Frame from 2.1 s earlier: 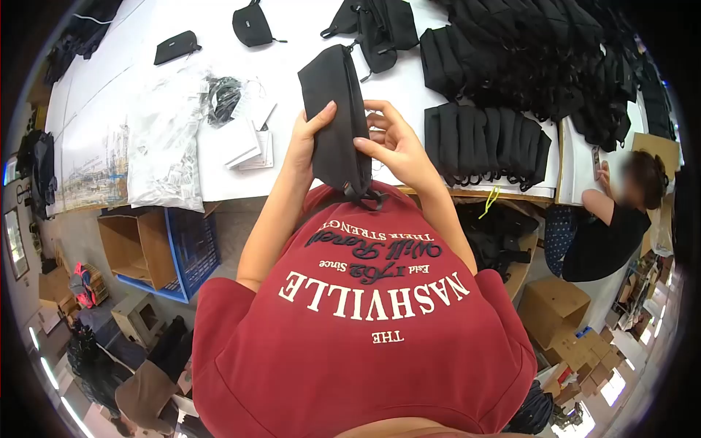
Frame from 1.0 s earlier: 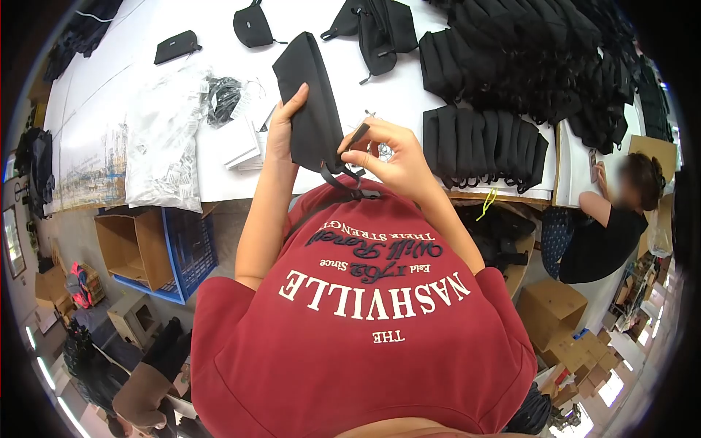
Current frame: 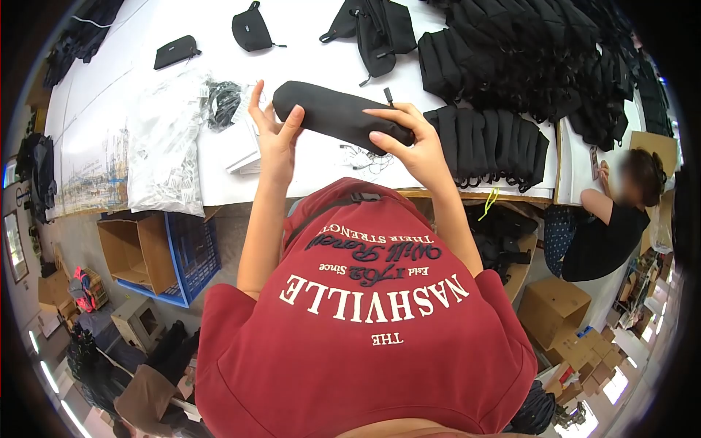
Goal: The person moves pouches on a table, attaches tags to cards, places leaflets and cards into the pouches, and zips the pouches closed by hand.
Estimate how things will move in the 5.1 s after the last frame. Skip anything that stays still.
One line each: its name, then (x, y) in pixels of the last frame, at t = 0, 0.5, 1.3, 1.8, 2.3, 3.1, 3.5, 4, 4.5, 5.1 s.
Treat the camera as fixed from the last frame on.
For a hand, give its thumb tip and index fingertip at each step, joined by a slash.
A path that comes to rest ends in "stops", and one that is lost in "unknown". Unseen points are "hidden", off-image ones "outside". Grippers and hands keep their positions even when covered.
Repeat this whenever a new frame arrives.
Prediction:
black zip pouch: (341, 114) (359, 125) (370, 107) (326, 106) (351, 123) (346, 108) (366, 122) (399, 149) (553, 154) (536, 155)
left hand: (297, 103)/(294, 87) (330, 114)/(326, 106) (297, 103)/(306, 91) (312, 99)/(335, 105) (345, 108)/(359, 120) (327, 106)/(341, 105) (324, 106)/(307, 93) (348, 132)/(355, 128) (365, 138)/(370, 139) (456, 138)/(426, 131)
right hand: (372, 138)/(372, 116) (385, 147)/(383, 113) (406, 111)/(384, 120) (382, 160)/(383, 145) (371, 159)/(376, 152) (367, 170)/(381, 130) (392, 159)/(395, 140) (424, 166)/(422, 138) (541, 162)/(552, 162) (536, 159)/(531, 158)

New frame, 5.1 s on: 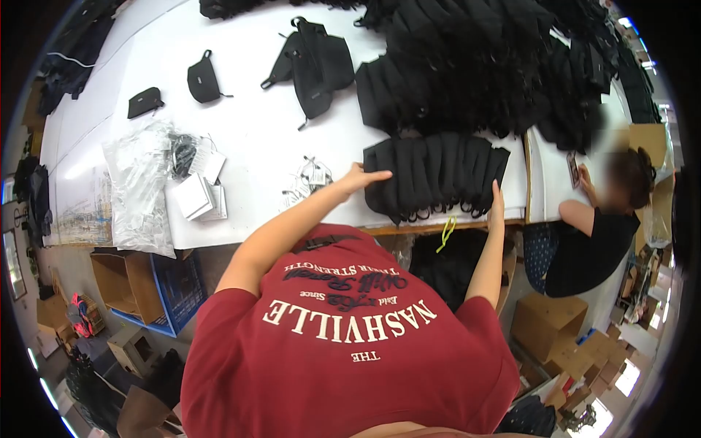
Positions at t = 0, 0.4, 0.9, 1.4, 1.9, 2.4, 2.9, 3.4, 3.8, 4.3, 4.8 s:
row of black pouches: (432, 175) (419, 169) (372, 151) (377, 119) outside outside outside outside outside stops
small bunch of black pouches: hidden hidden hidden hidden hidden hidden hidden hidden hidden outside (370, 4)
left hand: (390, 174)/(367, 167) (400, 177)/(379, 148) (346, 162)/(333, 132) (334, 143)/(323, 116) outside outside outside outside (351, 58)/(349, 44) (312, 83)/(311, 67) (297, 90)/(295, 74)
right hand: (495, 181)/(492, 179) (451, 179)/(453, 173) (414, 180)/(417, 169) (426, 176)/(442, 164) unknown

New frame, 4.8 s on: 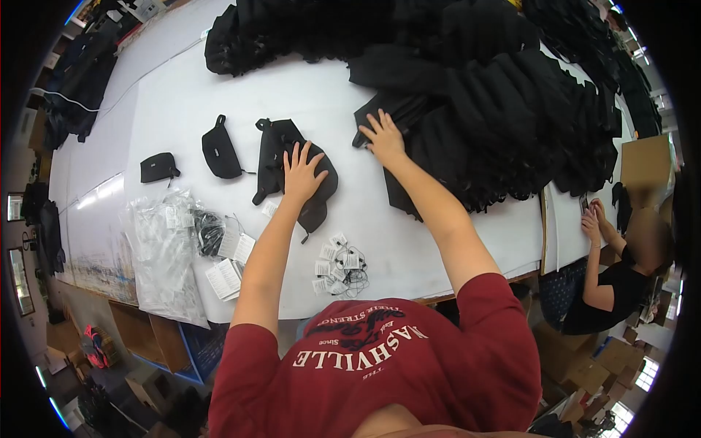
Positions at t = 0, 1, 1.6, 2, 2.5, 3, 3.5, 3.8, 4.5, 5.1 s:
black and white tag card: (223, 278) (225, 284) (222, 294) (217, 305) (250, 322) (252, 345) (248, 364) (254, 358) (256, 361) (258, 319)
thin tag string: hidden (357, 255) (363, 258) (372, 282) (362, 302) (281, 330) (273, 339) (277, 337) (281, 341) (279, 319)
left hand: (326, 173)/(321, 155) (225, 268)/(201, 264) (224, 282)/(204, 279) (218, 286)/(211, 275) (262, 310)/(257, 283) (271, 330)/(268, 318) (266, 343)/(262, 338) (269, 340)/(266, 335) (270, 333)/(277, 333) (265, 273)/(268, 271)
right hand: (367, 146)/(360, 126) (360, 257)/(364, 256) (376, 258)/(375, 254) (397, 288)/(395, 279) (368, 305)/(369, 303) (282, 333)/(284, 332) (275, 343)/(278, 341) (276, 339)/(281, 338) (274, 338)/(278, 333) (275, 313)/(279, 312)

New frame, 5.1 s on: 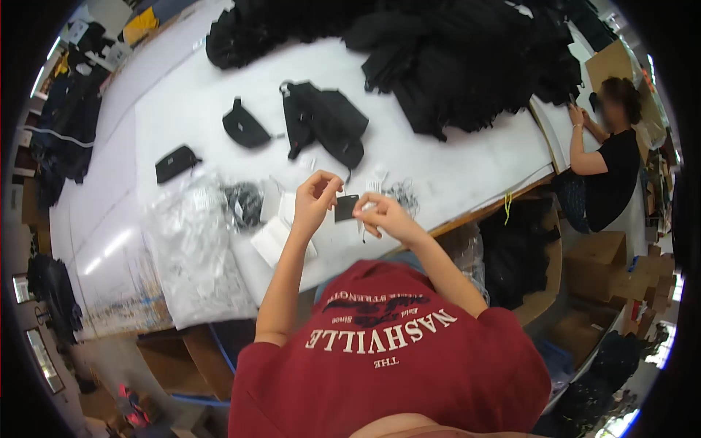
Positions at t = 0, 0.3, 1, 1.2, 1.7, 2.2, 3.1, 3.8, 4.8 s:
black zip pouch: (297, 125) (297, 122) (333, 201) (336, 202) (352, 215) (350, 235) (336, 221) (335, 221) (338, 226)
black and white tag card: (346, 208) (356, 199) (360, 213) (361, 218) (364, 229) (362, 248) (353, 247) (356, 248) (356, 260)
thin tag string: (360, 222) (369, 212) (369, 214) (368, 214) (368, 215) (356, 224) (355, 229) (357, 229) (360, 246)
left hand: (334, 180)/(336, 181) (296, 161)/(289, 155) (344, 214)/(349, 209) (346, 220)/(346, 213) (340, 216)/(341, 213) (352, 223)/(353, 216) (349, 231)/(347, 231) (350, 231)/(349, 233) (356, 249)/(354, 248)
right hand: (356, 214)/(358, 216) (363, 201)/(365, 204) (356, 216)/(357, 212) (356, 225)/(356, 219) (381, 211)/(380, 205) (359, 238)/(361, 230) (362, 226)/(358, 225) (361, 226)/(361, 224) (365, 249)/(366, 248)

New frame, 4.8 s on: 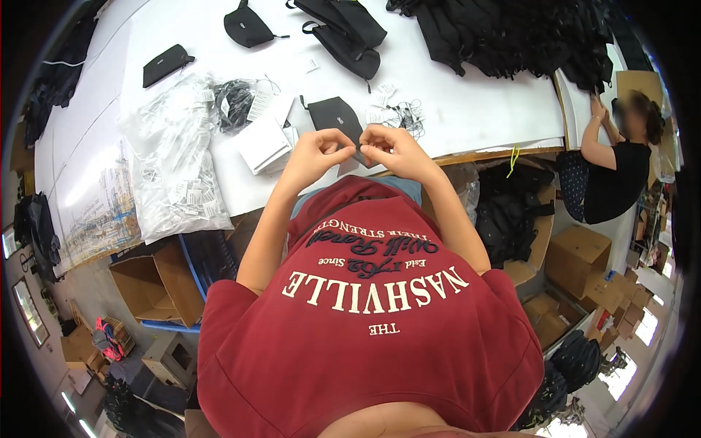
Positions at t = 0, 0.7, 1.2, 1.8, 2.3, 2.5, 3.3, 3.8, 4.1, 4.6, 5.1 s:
black zip pouch: (336, 120) (336, 123) (351, 123) (351, 137) (338, 143) (327, 147) (359, 152) (375, 144) (371, 144) (394, 139) (364, 112)
black and white tag card: (350, 163) (372, 160) (386, 159) (392, 169) (404, 151) (437, 128) (439, 87) hidden hidden hidden hidden
left hand: (353, 150)/(350, 150) (387, 175)/(385, 169) (342, 143)/(345, 130) (340, 147)/(340, 136) (325, 148)/(316, 147) (314, 153)/(305, 150) (347, 161)/(337, 151) (370, 154)/(369, 144) (364, 102)/(364, 97) (365, 118)/(363, 110) (354, 116)/(354, 87)
right hand: (364, 151)/(364, 151) (337, 151)/(348, 134) (372, 121)/(374, 120) (389, 121)/(380, 119) (398, 149)/(395, 138) (422, 140)/(433, 112) (443, 81)/(440, 98) (382, 148)/(390, 149) (395, 160)/(396, 152) (422, 157)/(421, 151) (391, 134)/(391, 128)

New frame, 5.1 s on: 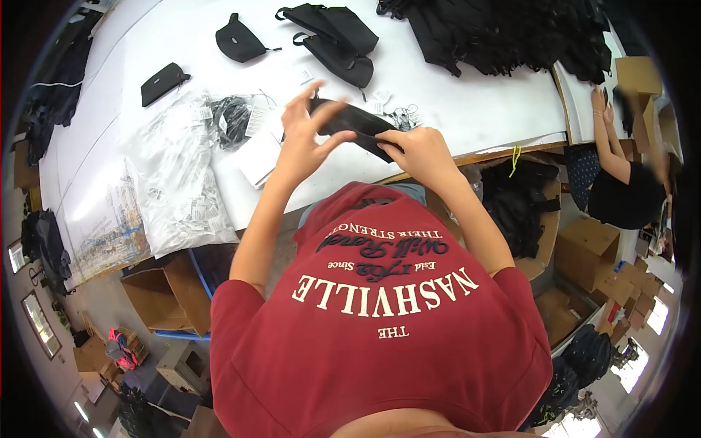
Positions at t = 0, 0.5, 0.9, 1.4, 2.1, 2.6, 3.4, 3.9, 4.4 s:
black zip pouch: (355, 127) (312, 112) (355, 137) (301, 108) (294, 116) (285, 118) (284, 116) (329, 116) (348, 126)
left hand: (345, 132)/(343, 103) (304, 114)/(303, 102) (353, 136)/(353, 121) (296, 103)/(303, 95) (290, 114)/(299, 105) (279, 115)/(291, 107) (276, 115)/(288, 105) (273, 121)/(277, 104) (306, 128)/(307, 121)
right hand: (384, 147)/(384, 140) (375, 117)/(370, 119) (382, 66)/(379, 62) (337, 152)/(342, 149) (332, 174)/(344, 169) (325, 175)/(333, 167) (323, 173)/(330, 162) (350, 144)/(353, 124) (387, 132)/(385, 120)

